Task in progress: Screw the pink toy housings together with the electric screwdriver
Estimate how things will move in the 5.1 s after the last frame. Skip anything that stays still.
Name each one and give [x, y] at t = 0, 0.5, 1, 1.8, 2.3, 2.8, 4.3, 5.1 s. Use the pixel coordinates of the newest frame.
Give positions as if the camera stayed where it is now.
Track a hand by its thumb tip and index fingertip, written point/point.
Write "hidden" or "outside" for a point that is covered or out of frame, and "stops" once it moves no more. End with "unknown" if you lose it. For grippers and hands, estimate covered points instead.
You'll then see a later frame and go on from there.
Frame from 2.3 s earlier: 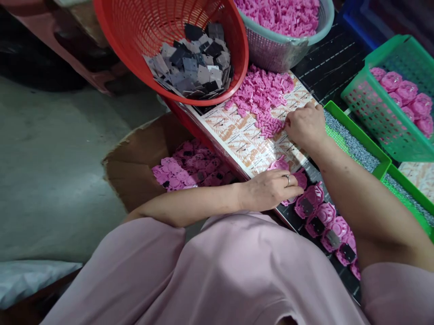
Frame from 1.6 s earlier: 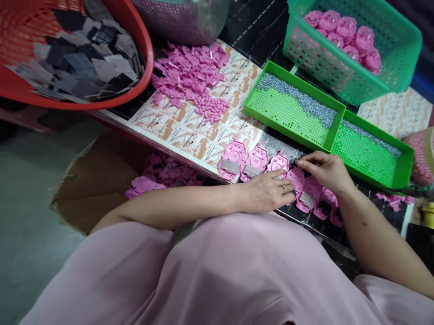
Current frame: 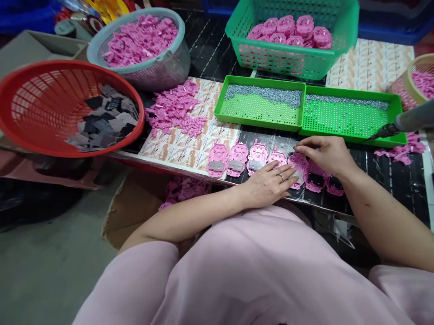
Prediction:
left hand: [290, 193]/[298, 179] [290, 186]/[299, 180] [217, 142]/[223, 145] [194, 137]/[199, 133] [224, 127]/[226, 126] [317, 184]/[312, 184] [334, 198]/[346, 182] [328, 191]/[340, 184]
right hand: [296, 148]/[296, 148] [291, 152]/[295, 146] [292, 135]/[295, 135] [203, 134]/[206, 134] [323, 143]/[323, 133] [314, 150]/[316, 150] [354, 153]/[351, 147] [326, 155]/[330, 149]

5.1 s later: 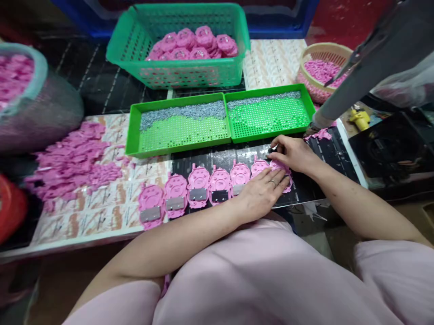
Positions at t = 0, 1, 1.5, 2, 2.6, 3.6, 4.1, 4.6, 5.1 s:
small pink plastic peg: hidden hidden [316, 154] [311, 159] [302, 167] [274, 157] stops
small pink plastic peg: hidden hidden hidden hidden hidden hidden hidden [334, 138] [255, 163]
left hand: [280, 190]/[288, 178] [279, 190]/[289, 178] [280, 190]/[290, 179] [279, 191]/[289, 179] [280, 190]/[290, 179] [279, 190]/[288, 179] [281, 190]/[289, 179] [262, 201]/[270, 186] [261, 196]/[270, 186]
right hand: [268, 155]/[271, 148] [317, 124]/[312, 122] [321, 153]/[321, 149] [312, 163]/[309, 151] [310, 173]/[305, 168] [284, 166]/[277, 162] unknown

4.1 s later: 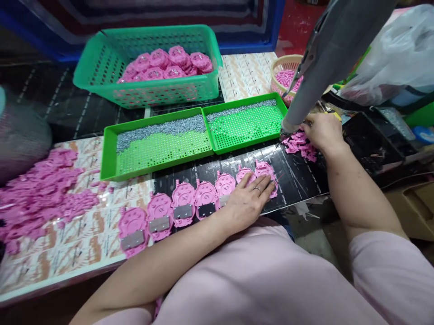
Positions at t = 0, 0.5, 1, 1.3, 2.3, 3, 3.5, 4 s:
small pink plastic peg: hidden [304, 144] [240, 173] [239, 173] [240, 169] stops
bunch of small pink plastic parts: hidden hidden hidden hidden hidden [271, 187] [235, 212] [234, 185]
left hand: [267, 196]/[274, 184] [250, 210]/[256, 194] [247, 205]/[256, 194] [248, 205]/[255, 194] [246, 205]/[255, 196] [246, 204]/[255, 196] [226, 206]/[233, 216] [223, 216]/[227, 204]

